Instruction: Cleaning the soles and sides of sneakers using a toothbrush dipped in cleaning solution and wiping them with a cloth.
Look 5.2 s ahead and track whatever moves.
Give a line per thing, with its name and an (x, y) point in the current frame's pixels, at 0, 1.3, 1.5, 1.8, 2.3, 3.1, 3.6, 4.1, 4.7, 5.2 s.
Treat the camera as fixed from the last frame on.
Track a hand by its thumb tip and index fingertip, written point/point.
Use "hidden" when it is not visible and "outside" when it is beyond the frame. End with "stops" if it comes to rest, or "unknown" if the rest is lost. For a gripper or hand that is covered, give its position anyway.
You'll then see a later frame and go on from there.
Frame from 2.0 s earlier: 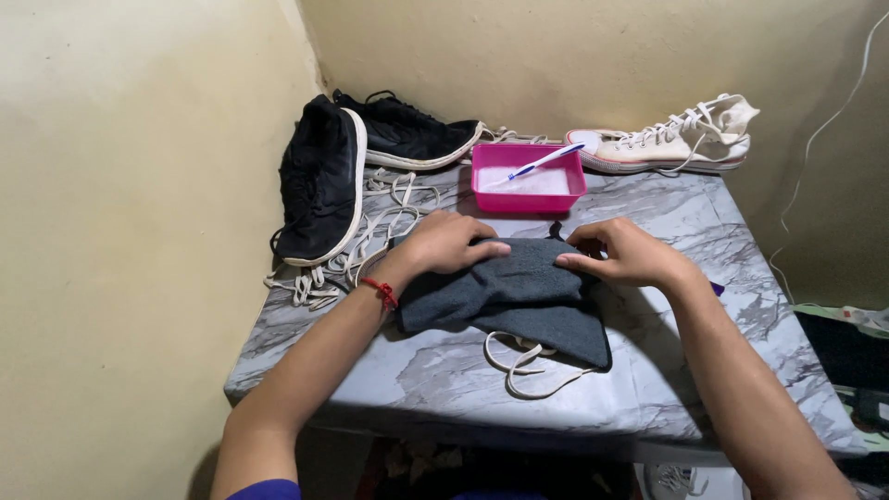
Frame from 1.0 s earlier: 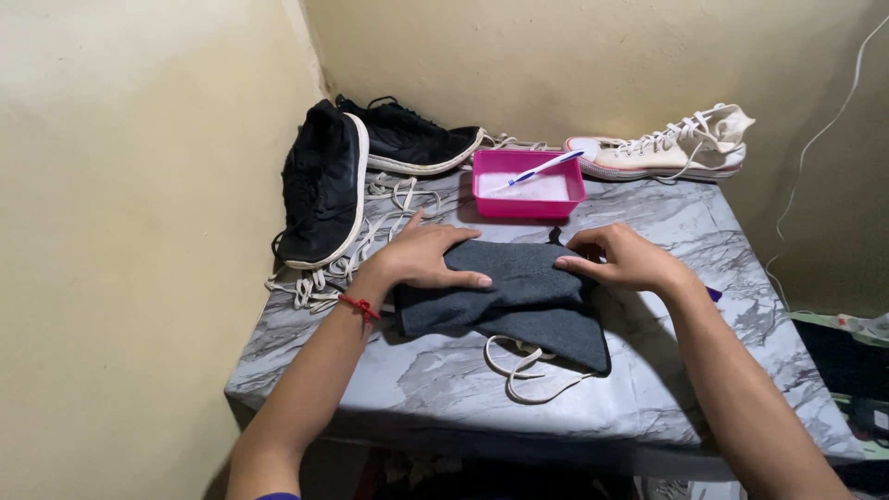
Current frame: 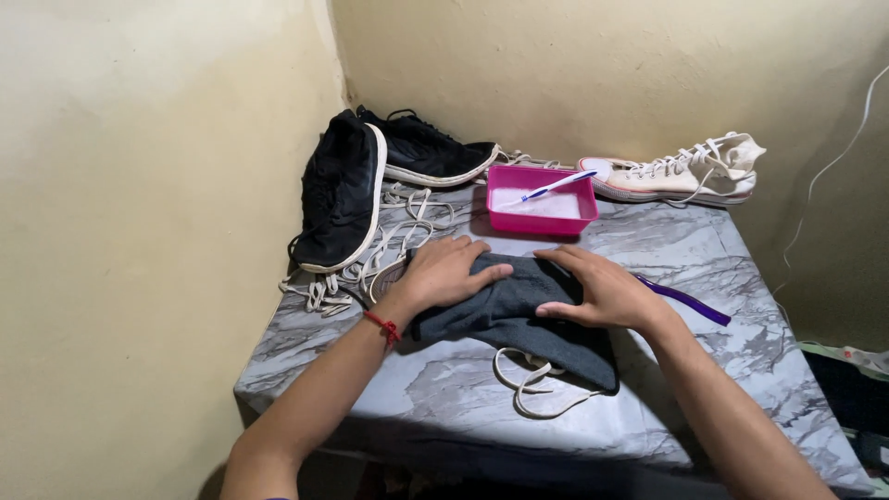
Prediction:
dark gray cloth: (517, 311) (523, 308) (523, 304) (523, 304) (529, 302) (519, 292) (508, 291) (493, 286) (514, 295) (510, 296)
white high-top sneaker: hidden (502, 299) (505, 295) (506, 296) (505, 294) (502, 292) (503, 290) (509, 285) (518, 292) (521, 292)
left hand: (509, 267)/(488, 256) (528, 259)/(496, 243) (524, 258)/(488, 258) (510, 239)/(488, 270) (491, 255)/(496, 252) (467, 246)/(449, 234) (458, 254)/(451, 249) (428, 236)/(427, 235) (502, 257)/(474, 265) (494, 250)/(475, 255)
right hand: (537, 314)/(533, 254) (541, 315)/(539, 252) (548, 309)/(543, 250) (548, 318)/(544, 252) (583, 258)/(580, 252) (609, 280)/(587, 262) (574, 309)/(561, 249) (598, 307)/(588, 243) (615, 312)/(602, 257) (614, 311)/(590, 266)

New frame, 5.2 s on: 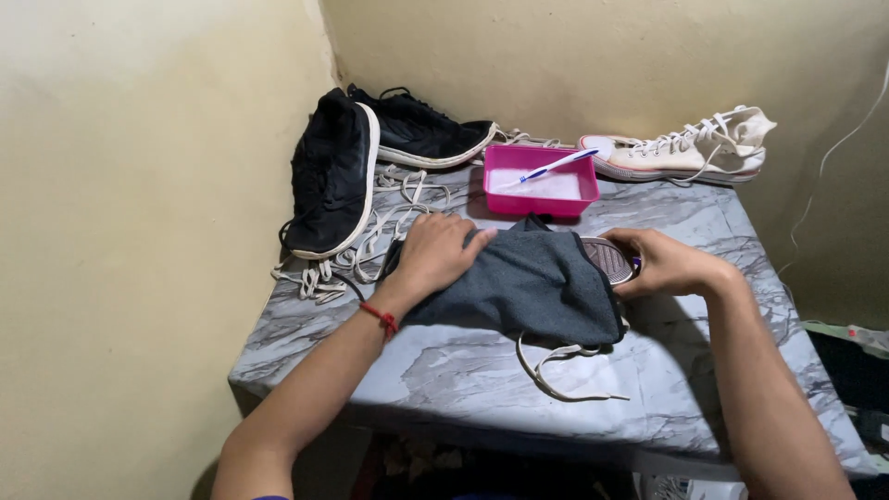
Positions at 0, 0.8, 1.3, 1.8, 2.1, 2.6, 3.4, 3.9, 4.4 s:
left hand: (491, 233)/(473, 239) (537, 266)/(496, 237) (530, 256)/(505, 234) (519, 239)/(512, 238) (522, 246)/(518, 238) (533, 247)/(519, 242) (576, 268)/(552, 251) (590, 263)/(564, 238) (605, 267)/(572, 239)

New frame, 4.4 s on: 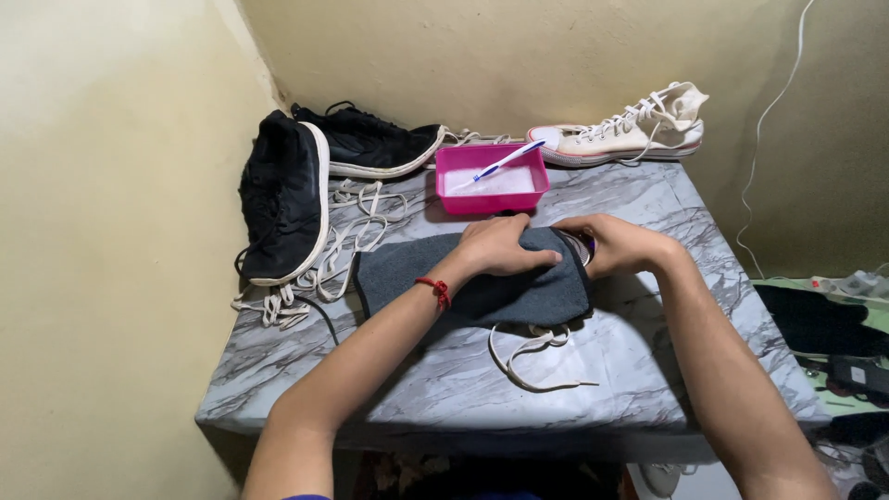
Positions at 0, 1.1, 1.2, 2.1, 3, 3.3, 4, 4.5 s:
dark gray cloth: (475, 282) (467, 277) (466, 277) (463, 287) (454, 284) (454, 281) (446, 271) (444, 270)
left hand: (560, 254)/(528, 230) (566, 238)/(535, 232) (567, 248)/(536, 231) (461, 325)/(459, 253) (442, 317)/(439, 245) (434, 311)/(435, 243) (433, 294)/(443, 252) (407, 282)/(441, 245)
right hand: (568, 285)/(542, 238) (577, 282)/(553, 249) (579, 283)/(555, 248) (576, 293)/(554, 236) (480, 302)/(478, 232) (481, 302)/(477, 233) (484, 275)/(472, 243) (499, 276)/(473, 244)

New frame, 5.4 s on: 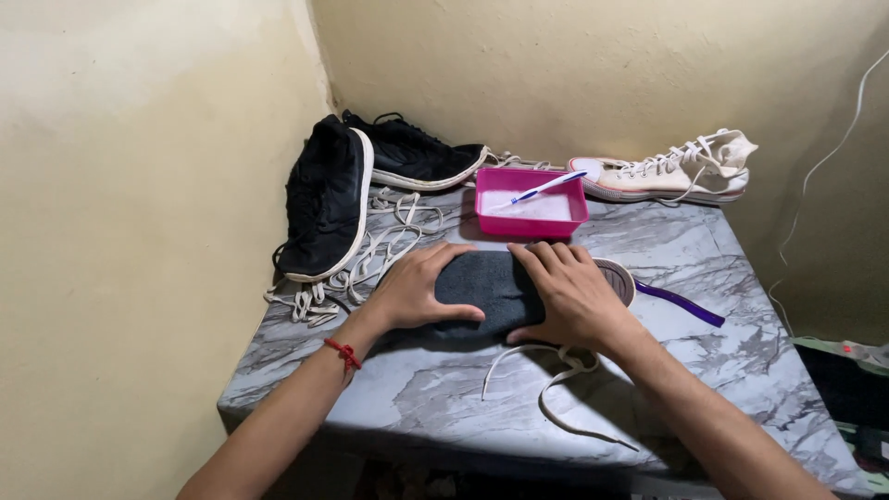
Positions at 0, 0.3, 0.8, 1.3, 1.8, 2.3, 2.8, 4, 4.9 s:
dark gray cloth: (481, 293) (483, 292) (478, 297) (482, 297) (485, 294) (480, 292) (467, 293) stops
left hand: (481, 319)/(479, 248) (487, 312)/(483, 253) (471, 255)/(452, 275) (480, 255)/(478, 262) (481, 260)/(478, 251) (484, 252)/(481, 249) (507, 313)/(533, 279) (559, 267)/(556, 249) (578, 282)/(564, 244)
right hand: (514, 345)/(510, 244) (497, 311)/(517, 256) (513, 268)/(518, 260) (520, 305)/(522, 247) (543, 330)/(540, 247) (562, 333)/(554, 244) (573, 337)/(558, 255) (572, 334)/(557, 261) (574, 335)/(557, 234)

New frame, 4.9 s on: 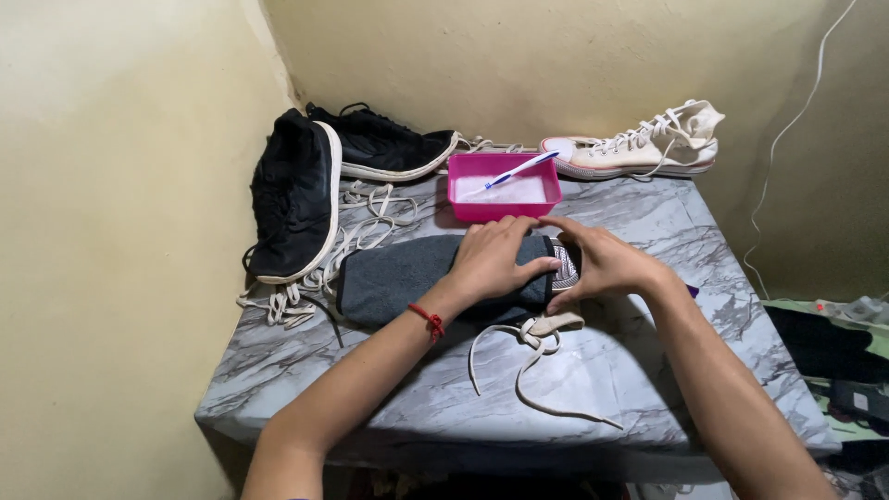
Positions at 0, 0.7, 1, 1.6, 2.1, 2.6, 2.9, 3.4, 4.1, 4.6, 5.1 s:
dark gray cloth: (442, 281) (439, 282) (437, 282) (449, 284) (437, 283) (412, 267) (413, 273) (397, 270) (380, 278) (388, 275) (403, 278)
white high-top sneaker: (493, 278) (493, 278) (493, 280) (496, 276) (505, 269) stops
left hand: (555, 263)/(540, 226) (553, 269)/(527, 245) (534, 258)/(512, 243) (460, 245)/(460, 237) (425, 242)/(418, 257) (390, 223)/(390, 203) (438, 263)/(440, 229) (410, 235)/(409, 232) (421, 245)/(421, 240) (429, 251)/(430, 251) (449, 284)/(453, 281)
right hand: (553, 316)/(531, 216) (560, 317)/(540, 208) (556, 313)/(538, 215) (565, 302)/(548, 248) (573, 296)/(558, 234) (586, 291)/(568, 228) (584, 294)/(568, 231) (585, 296)/(569, 232) (583, 295)/(571, 234) (582, 295)/(567, 237) (579, 296)/(567, 242)

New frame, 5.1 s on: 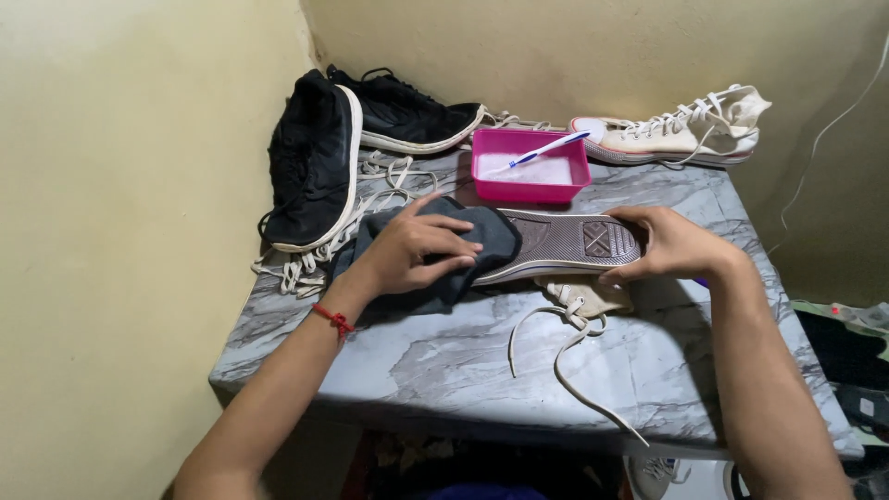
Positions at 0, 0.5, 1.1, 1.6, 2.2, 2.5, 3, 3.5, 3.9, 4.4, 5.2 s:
dark gray cloth: (422, 256) (425, 257) (427, 253) (419, 260) (393, 255) (423, 248) (407, 246) (413, 246) (411, 255) (398, 256) (387, 258)
white high-top sneaker: (531, 251) (530, 252) (533, 254) (533, 255) (534, 254) (533, 254) (535, 255) (530, 261) (532, 261) (539, 262) (549, 273)
left hand: (469, 265)/(474, 261) (475, 254)/(478, 252) (476, 254)/(482, 243) (455, 234)/(456, 228) (418, 210)/(416, 206) (476, 254)/(494, 235) (455, 214)/(463, 212) (474, 225)/(486, 219) (444, 226)/(448, 221) (437, 223)/(438, 220) (415, 210)/(411, 211)
right hand: (602, 285)/(592, 229) (600, 287)/(590, 233) (603, 287)/(592, 236) (603, 288)/(594, 245) (603, 289)/(591, 245) (603, 288)/(594, 244) (607, 291)/(594, 237) (608, 296)/(588, 236) (610, 296)/(591, 234) (622, 287)/(605, 233) (613, 271)/(611, 246)

